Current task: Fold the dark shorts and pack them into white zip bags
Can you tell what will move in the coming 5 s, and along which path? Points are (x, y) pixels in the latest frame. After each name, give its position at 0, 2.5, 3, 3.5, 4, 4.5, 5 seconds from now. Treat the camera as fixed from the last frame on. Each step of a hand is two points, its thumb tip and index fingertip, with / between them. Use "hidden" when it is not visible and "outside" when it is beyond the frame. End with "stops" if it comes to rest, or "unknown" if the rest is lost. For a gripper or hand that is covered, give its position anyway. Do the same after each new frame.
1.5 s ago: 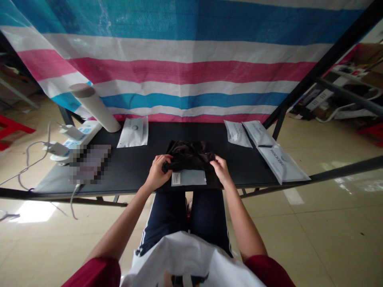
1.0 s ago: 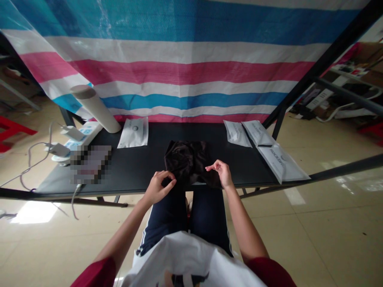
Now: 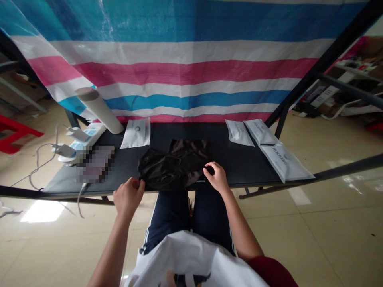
dark shorts: (177, 166) (183, 158) (183, 158) (183, 158) (180, 158) (180, 158) (184, 158)

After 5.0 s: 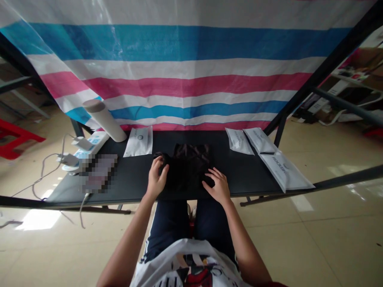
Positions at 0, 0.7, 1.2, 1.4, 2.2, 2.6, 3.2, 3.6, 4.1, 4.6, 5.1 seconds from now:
dark shorts: (186, 167) (191, 162) (192, 168) (191, 169) (190, 168) (191, 168) (189, 167) (190, 176) (190, 179) stops
left hand: (167, 166)/(166, 164) (200, 175)/(197, 161) (186, 187)/(187, 166) (180, 200)/(183, 174) (171, 181)/(170, 185) (175, 171)/(169, 168) (174, 169)/(173, 166) (171, 177)/(175, 171) (172, 187)/(173, 188) (174, 181)/(168, 186) (176, 176)/(169, 175)
right hand: (204, 181)/(204, 175) (204, 182)/(203, 174) (204, 193)/(209, 168) (206, 199)/(207, 169) (210, 179)/(209, 183) (207, 170)/(210, 168) (205, 166)/(203, 159) (209, 171)/(205, 169) (212, 184)/(208, 186) (209, 182)/(206, 186) (205, 181)/(201, 176)

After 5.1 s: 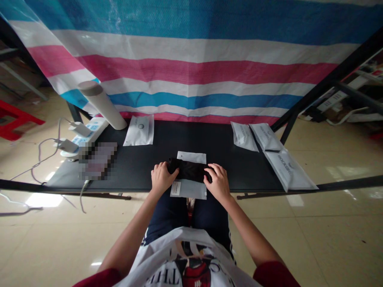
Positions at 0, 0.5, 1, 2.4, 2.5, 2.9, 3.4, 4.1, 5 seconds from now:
dark shorts: (189, 171) (193, 167) (198, 169) (205, 172) (204, 171) (214, 169) (199, 176) hidden hidden
white zip bag: (189, 183) (189, 183) (189, 183) (189, 183) (189, 183) (179, 169) (178, 166) (181, 165) (183, 165)
left hand: (177, 168)/(170, 167) (183, 170)/(181, 163) (191, 176)/(194, 168) (196, 180)/(196, 174) (196, 180)/(197, 177) (198, 179)/(189, 177) (188, 170)/(189, 174) (197, 171)/(193, 177) (200, 172)/(198, 176)
right hand: (207, 175)/(203, 170) (182, 182)/(182, 174) (195, 186)/(192, 178) (204, 178)/(208, 169) (204, 178)/(208, 169) (215, 169)/(214, 165) (196, 178)/(193, 173) (191, 168)/(194, 170) (190, 165)/(189, 167)

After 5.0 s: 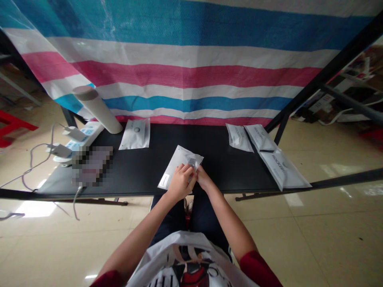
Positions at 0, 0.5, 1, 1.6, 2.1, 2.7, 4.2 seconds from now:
white zip bag: (180, 167) (182, 169) (183, 171) (177, 168) (175, 175) (178, 175) (158, 132)
left hand: (197, 174)/(194, 178) (192, 194)/(192, 192) (195, 191)/(199, 191) (189, 184)/(192, 184) (190, 193)/(195, 194) (189, 198)/(194, 197) (175, 149)/(170, 141)
right hand: (186, 167)/(185, 169) (193, 188)/(198, 185) (198, 181)/(201, 183) (188, 169)/(194, 169) (188, 161)/(193, 161) (193, 151)/(196, 152) (206, 153)/(206, 151)

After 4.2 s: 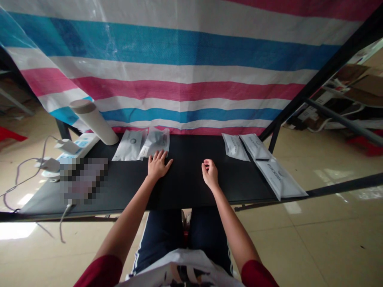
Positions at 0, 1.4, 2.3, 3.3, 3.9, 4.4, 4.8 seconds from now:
white zip bag: (235, 147) (223, 155) (187, 192) (188, 194) (184, 193) (180, 190) (180, 187)
left hand: (172, 160)/(167, 152) (171, 160)/(167, 152) (189, 155)/(189, 151) (189, 167)/(189, 168) (189, 165)/(190, 166) (188, 163)/(188, 164) (189, 160)/(190, 161)
right hand: (204, 163)/(204, 162) (217, 152)/(220, 145) (178, 189)/(184, 174) (193, 166)/(193, 166) (193, 171)/(191, 172) (194, 193)/(193, 197) (196, 203)/(195, 207)

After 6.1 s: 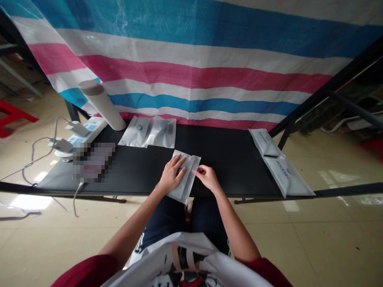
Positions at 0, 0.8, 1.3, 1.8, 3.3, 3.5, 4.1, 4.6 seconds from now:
white zip bag: (182, 175) (186, 174) (187, 175) (191, 178) stops
dark shorts: hidden (209, 170) (218, 168) (205, 169) (200, 168) (199, 168) (196, 169) (193, 162)
left hand: (185, 168)/(186, 158) (191, 169)/(188, 157) (201, 175)/(191, 158) (204, 170)/(200, 161) (193, 172)/(187, 154) (180, 168)/(176, 153) (173, 174)/(181, 168) (175, 168)/(176, 154)
right hand: (193, 171)/(195, 171) (207, 171)/(209, 166) (222, 166)/(223, 166) (210, 166)/(209, 167) (212, 167)/(212, 163) (219, 166)/(217, 165) (216, 167)/(214, 170) (209, 166)/(214, 159)

